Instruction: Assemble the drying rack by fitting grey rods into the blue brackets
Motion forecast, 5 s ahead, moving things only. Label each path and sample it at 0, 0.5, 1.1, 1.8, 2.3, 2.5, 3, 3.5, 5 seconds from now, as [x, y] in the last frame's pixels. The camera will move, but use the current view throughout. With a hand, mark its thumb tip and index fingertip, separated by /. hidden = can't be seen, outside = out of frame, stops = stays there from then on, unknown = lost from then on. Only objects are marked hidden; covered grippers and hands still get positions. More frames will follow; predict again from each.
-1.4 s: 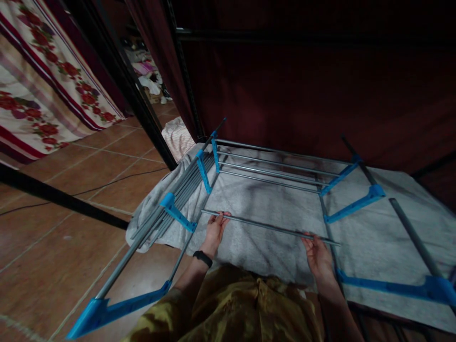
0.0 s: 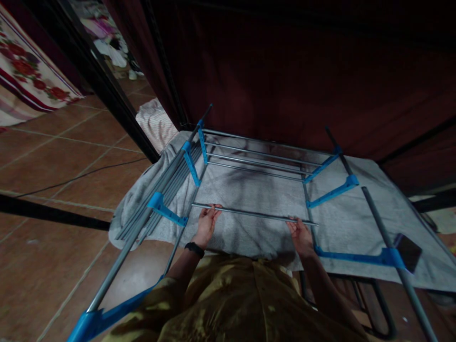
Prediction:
grey metal rod: [253, 214] [253, 214] [252, 214] [251, 212] [250, 210] [249, 210] [245, 210] [244, 209] [241, 207]
right hand: [298, 219]/[298, 221] [297, 219]/[298, 221] [298, 218]/[297, 220] [299, 220]/[298, 219] [301, 219]/[300, 219] [300, 218]/[298, 219] [302, 219]/[302, 219] [299, 219]/[301, 220] [301, 212]/[301, 212]

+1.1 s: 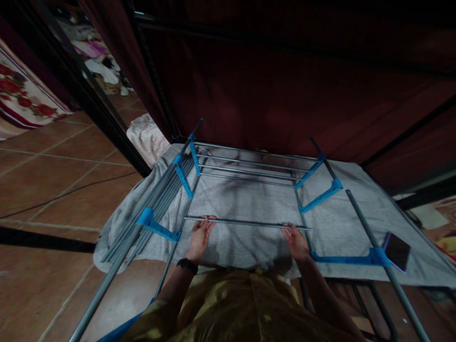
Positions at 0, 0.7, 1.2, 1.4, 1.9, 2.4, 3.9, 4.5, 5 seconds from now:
grey metal rod: [247, 223] [246, 222] [245, 220] [244, 220] [239, 220] [238, 219] [234, 217] [247, 217] [241, 217]
left hand: [208, 219]/[206, 218] [206, 218]/[204, 218] [207, 217]/[206, 215] [210, 218]/[209, 215] [205, 217]/[205, 214] [208, 217]/[207, 214] [214, 220]/[214, 219] [213, 218]/[214, 216] [215, 208]/[214, 207]
right hand: [292, 225]/[291, 226] [293, 227]/[292, 225] [295, 226]/[293, 225] [293, 225]/[292, 225] [295, 225]/[295, 225] [293, 226]/[294, 226] [294, 218]/[294, 218] [306, 217]/[307, 221] [299, 230]/[306, 229]

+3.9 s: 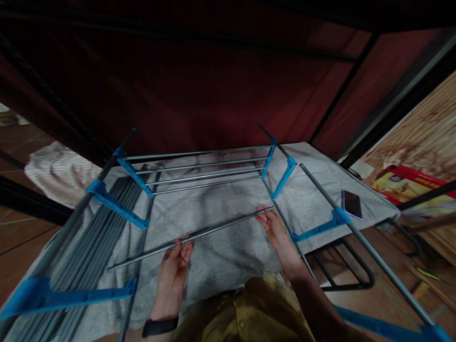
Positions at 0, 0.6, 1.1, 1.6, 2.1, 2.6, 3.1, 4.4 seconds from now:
grey metal rod: [203, 233] [218, 227] [212, 228] [202, 220] [164, 214] [156, 204] [168, 195] [211, 236]
left hand: [181, 244]/[179, 245] [177, 244]/[177, 241] [172, 232]/[173, 230] [172, 219]/[172, 216] [182, 217]/[180, 213] [194, 226]/[189, 221] [185, 238]/[182, 232] [188, 269]/[191, 260]
right hand: [265, 209]/[265, 209] [276, 203]/[278, 207] [275, 218]/[281, 215] [274, 223]/[277, 221] [254, 230]/[253, 227] [217, 256]/[219, 253] [213, 259]/[211, 251] [250, 193]/[251, 193]

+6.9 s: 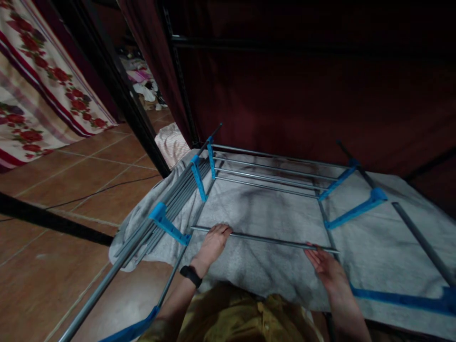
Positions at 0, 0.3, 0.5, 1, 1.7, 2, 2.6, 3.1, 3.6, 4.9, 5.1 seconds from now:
grey metal rod: [258, 238] [248, 235] [248, 235] [279, 240] stops
rack side frame with blue brackets: [447, 299] [447, 299] [447, 299] [447, 299] [452, 289] [450, 282] [452, 288] [450, 284] [445, 283] [444, 287] [442, 284]
left hand: [224, 236]/[233, 233] [221, 233]/[230, 231] [223, 233]/[229, 230] [281, 212]/[281, 208] [360, 171]/[359, 179] [371, 170]/[380, 179] [378, 166]/[377, 176] [377, 166]/[379, 176] [370, 167]/[379, 178] [368, 173]/[374, 180] [366, 174]/[370, 181]
right hand: [315, 249]/[316, 249] [314, 253]/[309, 251] [309, 261]/[301, 256] unknown

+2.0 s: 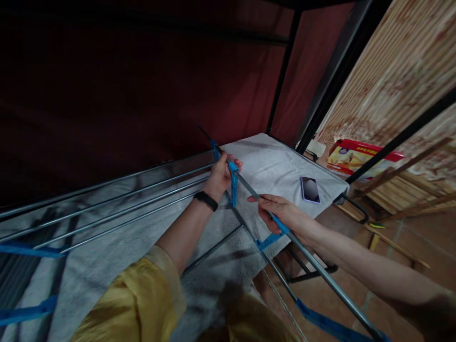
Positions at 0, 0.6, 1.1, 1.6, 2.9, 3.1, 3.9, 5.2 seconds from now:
rack side frame with blue brackets: [280, 225] [283, 227] [283, 223] [280, 226] [282, 226] [281, 225] [281, 220] [279, 213]
left hand: [225, 150]/[233, 156] [225, 146]/[230, 155] [225, 146]/[231, 155] [223, 149]/[233, 155] [225, 154]/[232, 158] [226, 155]/[231, 160] [223, 146]/[227, 153] [232, 202]/[234, 200]
right hand: [256, 198]/[248, 199] [260, 197]/[250, 200] [259, 197]/[250, 198] [255, 198]/[248, 200] [256, 194]/[246, 197] [255, 192]/[246, 196] [245, 180]/[250, 192] [353, 240]/[333, 244]

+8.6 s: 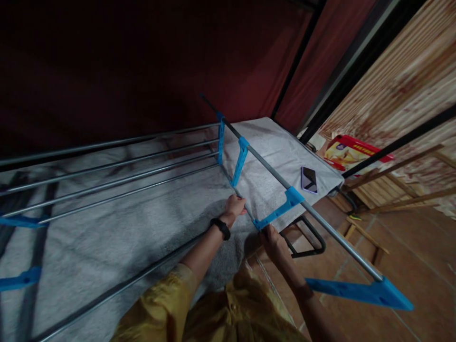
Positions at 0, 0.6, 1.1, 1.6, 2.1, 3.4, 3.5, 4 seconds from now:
grey metal rod: [165, 260] [165, 260] [165, 260] [165, 260] [151, 271] [184, 259] [187, 253] [195, 234]
rack side frame with blue brackets: [294, 197] [294, 196] [292, 192] [291, 192] [290, 198] [287, 205] stops
left hand: [247, 200]/[245, 203] [245, 201]/[245, 202] [244, 200]/[245, 202] [246, 200]/[246, 203] [217, 231]/[222, 221] [186, 271]/[196, 246] [179, 273]/[191, 247] [126, 323]/[140, 296]
right hand: [264, 235]/[262, 235] [257, 230]/[255, 227] [256, 227]/[255, 228] [257, 227]/[256, 226] [259, 235]/[262, 228] [214, 236]/[211, 233] [215, 228]/[213, 227] [210, 211]/[211, 207]

